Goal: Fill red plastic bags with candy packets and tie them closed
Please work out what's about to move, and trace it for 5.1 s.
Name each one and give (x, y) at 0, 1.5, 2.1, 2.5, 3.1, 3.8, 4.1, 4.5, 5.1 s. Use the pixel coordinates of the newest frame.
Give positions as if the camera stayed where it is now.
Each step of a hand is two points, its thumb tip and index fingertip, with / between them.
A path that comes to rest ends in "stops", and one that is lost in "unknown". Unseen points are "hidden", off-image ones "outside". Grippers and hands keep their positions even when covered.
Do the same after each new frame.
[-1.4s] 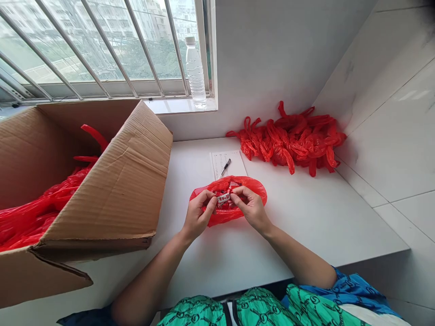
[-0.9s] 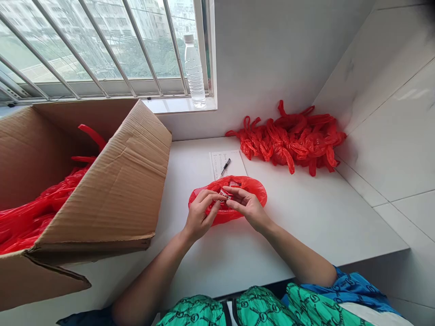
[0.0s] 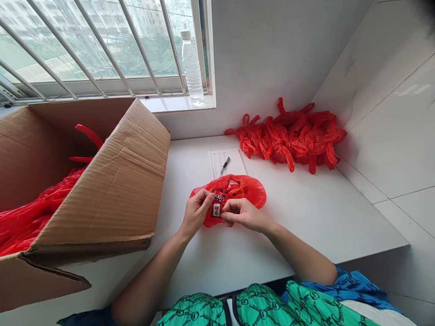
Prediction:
red plastic bag of candy: (235, 194) (235, 194) (227, 204) (226, 207) (227, 203) (230, 204) (226, 205) (224, 211) (228, 214)
white and red candy packet: hidden (219, 202) (227, 212) (227, 212) hidden hidden hidden hidden hidden
left hand: (214, 193)/(210, 204) (213, 197)/(211, 209) (200, 193)/(203, 198) (208, 223)/(209, 212) unknown
right hand: (222, 216)/(226, 218) (229, 199)/(230, 206) (246, 187)/(244, 179) (256, 198)/(251, 178) (288, 128)/(282, 133) (240, 162)/(233, 155) (238, 182)/(229, 184) (233, 187)/(225, 184) (267, 230)/(268, 194)

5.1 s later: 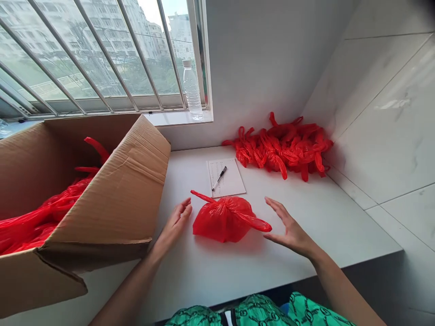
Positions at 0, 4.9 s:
left hand: (191, 203)/(193, 197) (197, 250)/(205, 253)
right hand: (262, 235)/(262, 200) (242, 146)/(240, 144)

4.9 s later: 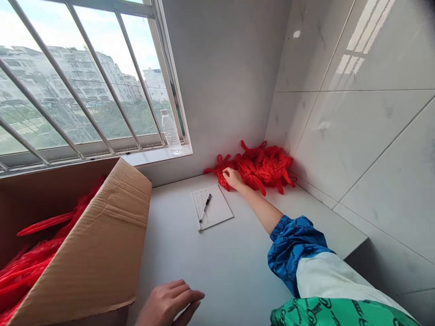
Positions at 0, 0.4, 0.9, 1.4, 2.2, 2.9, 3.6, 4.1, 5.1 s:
knotted red plastic bag: (225, 177) (225, 173) (214, 250) (213, 244) (216, 252) (219, 249) (222, 249) (223, 256) (222, 255)
left hand: (195, 301)/(204, 302) (209, 279)/(216, 281) (188, 251)/(186, 236) (200, 242)/(204, 251) (205, 248)/(206, 251) (226, 262)/(222, 235) (227, 271)/(222, 241) (223, 247)/(217, 232) (217, 254)/(214, 252)
right hand: (225, 174)/(224, 173) (225, 173)/(225, 173) (231, 225)/(219, 217) (231, 245)/(231, 246) (225, 248)/(227, 248) (224, 251)/(220, 228) (226, 260)/(222, 238) (233, 239)/(229, 228) (223, 242)/(221, 227)

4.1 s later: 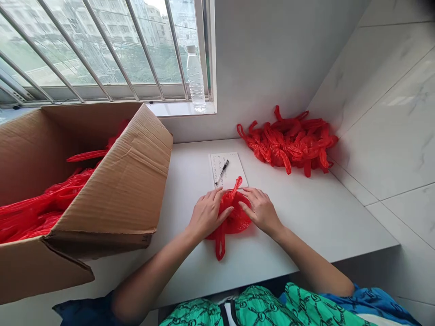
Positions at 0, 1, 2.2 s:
left hand: (231, 208)/(228, 194) (224, 213)/(222, 210) (231, 206)/(231, 201)
right hand: (242, 204)/(240, 194) (232, 204)/(232, 191) (242, 196)/(237, 201)

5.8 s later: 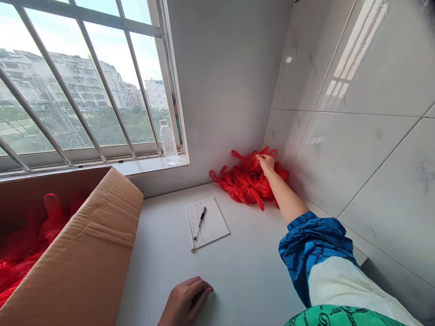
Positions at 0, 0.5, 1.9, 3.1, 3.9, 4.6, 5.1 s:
knotted red plastic bag: (251, 163) (247, 216) (211, 266) (215, 282) (223, 290) stops
left hand: (209, 289)/(211, 296) (210, 289)/(213, 294) (204, 285)/(200, 259) (192, 274)/(190, 257) (217, 309)/(214, 269) stops
right hand: (255, 153)/(255, 155) (259, 201)/(265, 204) (225, 268)/(215, 236) (239, 276)/(235, 263) (211, 313)/(209, 266) stops

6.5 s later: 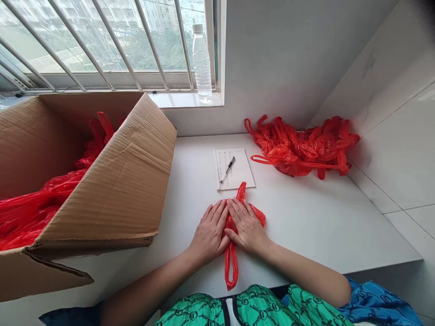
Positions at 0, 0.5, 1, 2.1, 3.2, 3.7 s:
knotted red plastic bag: (236, 222) (236, 222) (236, 223) (198, 223) outside outside
right hand: (225, 231)/(226, 203) (224, 231)/(226, 203) (230, 222)/(227, 198) (250, 203)/(241, 203) (246, 211)/(243, 212) (247, 213)/(244, 212)

